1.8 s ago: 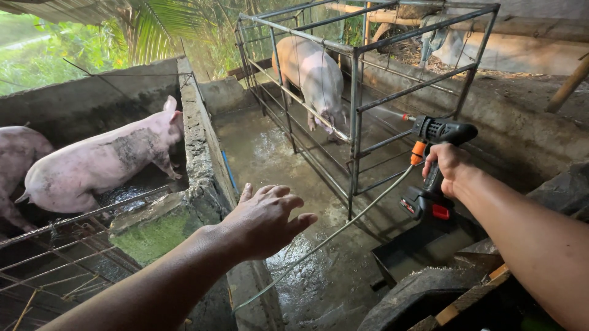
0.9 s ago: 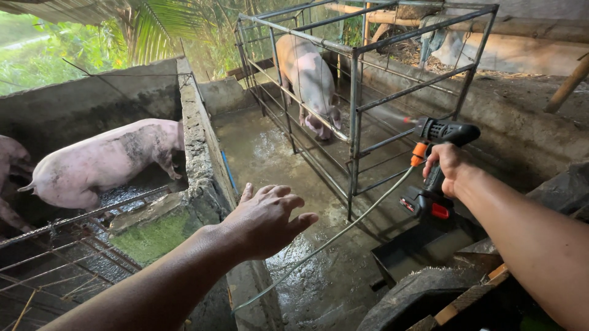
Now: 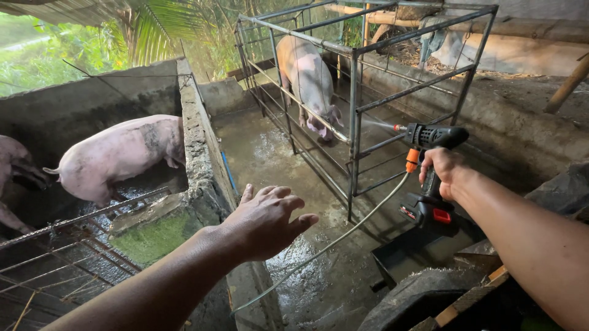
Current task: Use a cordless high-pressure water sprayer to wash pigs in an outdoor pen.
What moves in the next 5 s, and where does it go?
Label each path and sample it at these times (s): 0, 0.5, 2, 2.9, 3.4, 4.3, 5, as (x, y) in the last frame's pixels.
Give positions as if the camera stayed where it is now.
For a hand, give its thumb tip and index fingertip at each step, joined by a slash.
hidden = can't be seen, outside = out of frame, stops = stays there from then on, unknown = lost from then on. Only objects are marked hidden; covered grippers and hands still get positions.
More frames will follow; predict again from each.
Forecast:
black and orange cordless water sprayer: (433, 151) (432, 149) (383, 158) (400, 229) (396, 246) (334, 238) (366, 222)
left hand: (314, 220)/(301, 206) (313, 220)/(300, 205) (316, 215)/(306, 210) (354, 291)/(385, 240) (329, 303)/(353, 264) (260, 225)/(286, 176) (262, 224)/(286, 178)
right hand: (423, 162)/(424, 161) (422, 161)/(421, 161) (368, 166)/(369, 166) (385, 217)/(385, 231) (383, 261)/(386, 260) (320, 245)/(317, 251) (362, 250)/(378, 235)

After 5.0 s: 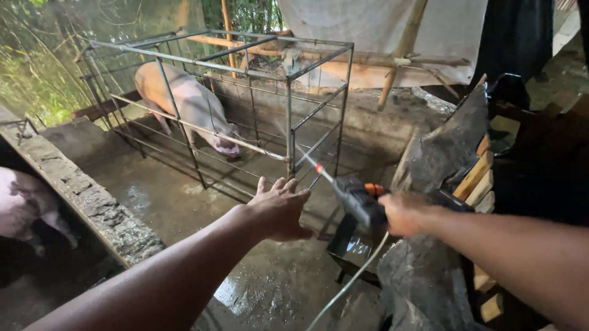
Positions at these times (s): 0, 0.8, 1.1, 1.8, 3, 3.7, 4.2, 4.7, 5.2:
black and orange cordless water sprayer: (370, 208) (364, 211) (349, 208) (361, 220) (301, 296) (274, 266) (271, 256) (251, 249) (232, 233)
left hand: (310, 239)/(307, 190) (291, 232)/(287, 189) (284, 235)/(278, 192) (255, 242)/(249, 199) (237, 280)/(232, 243) (219, 278)/(212, 244) (213, 269)/(207, 235) (209, 271)/(199, 237) (202, 274)/(189, 242)
right hand: (378, 230)/(381, 214) (370, 228)/(378, 223) (358, 228)/(358, 221) (378, 238)/(384, 237) (325, 306)/(323, 301) (311, 277)/(310, 279) (300, 275)/(298, 264) (279, 273)/(269, 245) (253, 258)/(248, 246)

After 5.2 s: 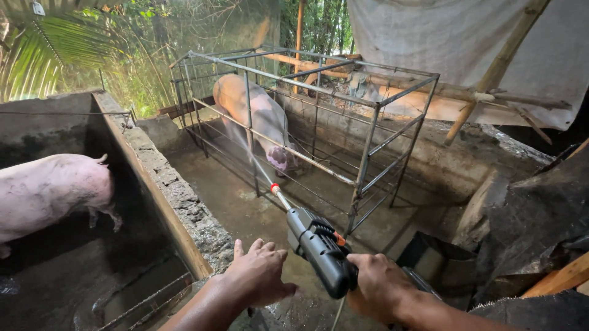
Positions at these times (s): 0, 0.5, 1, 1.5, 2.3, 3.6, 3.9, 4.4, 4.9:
black and orange cordless water sprayer: (329, 257) (322, 238) (320, 210) (337, 204) (361, 206) (349, 169) (351, 172) (357, 202) (362, 198)
right hand: (352, 290)/(345, 275) (344, 272)/(340, 260) (337, 249)/(335, 229) (345, 242)/(348, 235) (364, 243)/(366, 239) (346, 200)/(345, 196) (350, 199)/(347, 198) (356, 231)/(357, 234) (362, 231)/(363, 229)

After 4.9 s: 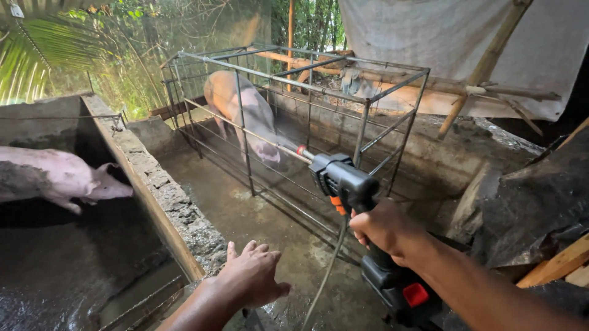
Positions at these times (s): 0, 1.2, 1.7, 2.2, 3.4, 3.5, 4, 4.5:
black and orange cordless water sprayer: (353, 195) (358, 213) (373, 175) (374, 151) (276, 261) (257, 245) (205, 219) (192, 222)
left hand: (290, 294)/(274, 258) (290, 291)/(274, 264) (289, 290)/(275, 259) (288, 291)/(271, 263) outside outside outside outside
right hand: (354, 228)/(355, 226) (352, 234)/(358, 239) (363, 195)/(366, 199) (364, 169)/(367, 170) (296, 298)/(285, 291) (267, 267)/(261, 265) (215, 230)/(218, 227) (203, 230)/(206, 227)

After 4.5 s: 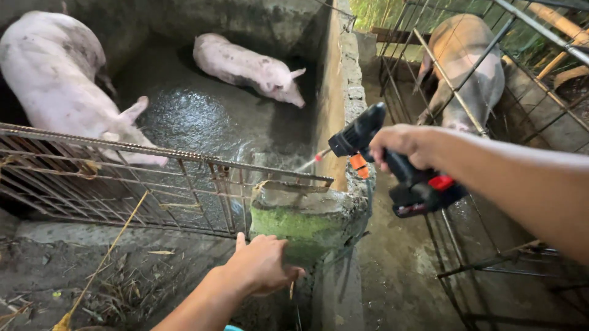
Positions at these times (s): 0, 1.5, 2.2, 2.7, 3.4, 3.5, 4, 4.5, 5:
black and orange cordless water sprayer: (372, 143) (407, 81) (410, 72) (406, 81) (404, 88) (403, 89) (400, 87) (399, 87) (398, 96)
left hand: (303, 277)/(286, 255) (304, 264)/(285, 240) (299, 267)/(279, 243) (299, 268)/(280, 246) (299, 269)/(280, 245) (299, 269)/(280, 244) (300, 268)/(280, 247) (302, 246)/(287, 218) (325, 153)/(307, 127)
right hand: (375, 157)/(379, 157) (398, 98)/(402, 101) (403, 91)/(405, 93) (400, 98)/(403, 101) (396, 108)/(400, 112) (396, 108)/(400, 113) (394, 108)/(399, 112) (395, 109)/(400, 112) (392, 117)/(396, 121)

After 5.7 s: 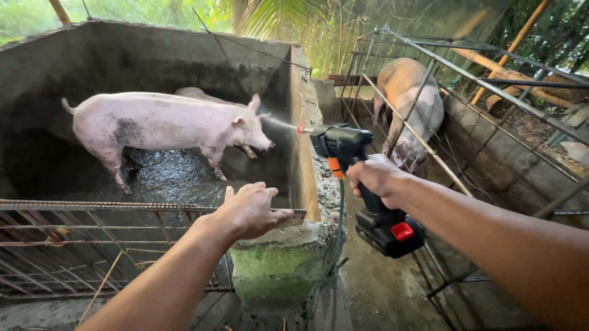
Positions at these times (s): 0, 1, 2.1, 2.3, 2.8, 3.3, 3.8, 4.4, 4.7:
black and orange cordless water sprayer: (350, 160) (342, 166) (346, 165) (345, 165) (341, 168) (341, 166) (345, 166) stops
left hand: (292, 216)/(272, 192) (301, 216)/(280, 189) (298, 215)/(281, 187) (299, 214)/(281, 186) (296, 217)/(279, 190) (296, 214)/(281, 187) (303, 217)/(283, 194) stops
right hand: (350, 179)/(352, 180) (342, 188)/(346, 191) (346, 189)/(349, 190) (346, 190)/(349, 192) (343, 191)/(343, 191) (341, 193)/(342, 194) (344, 190)/(346, 191) stops

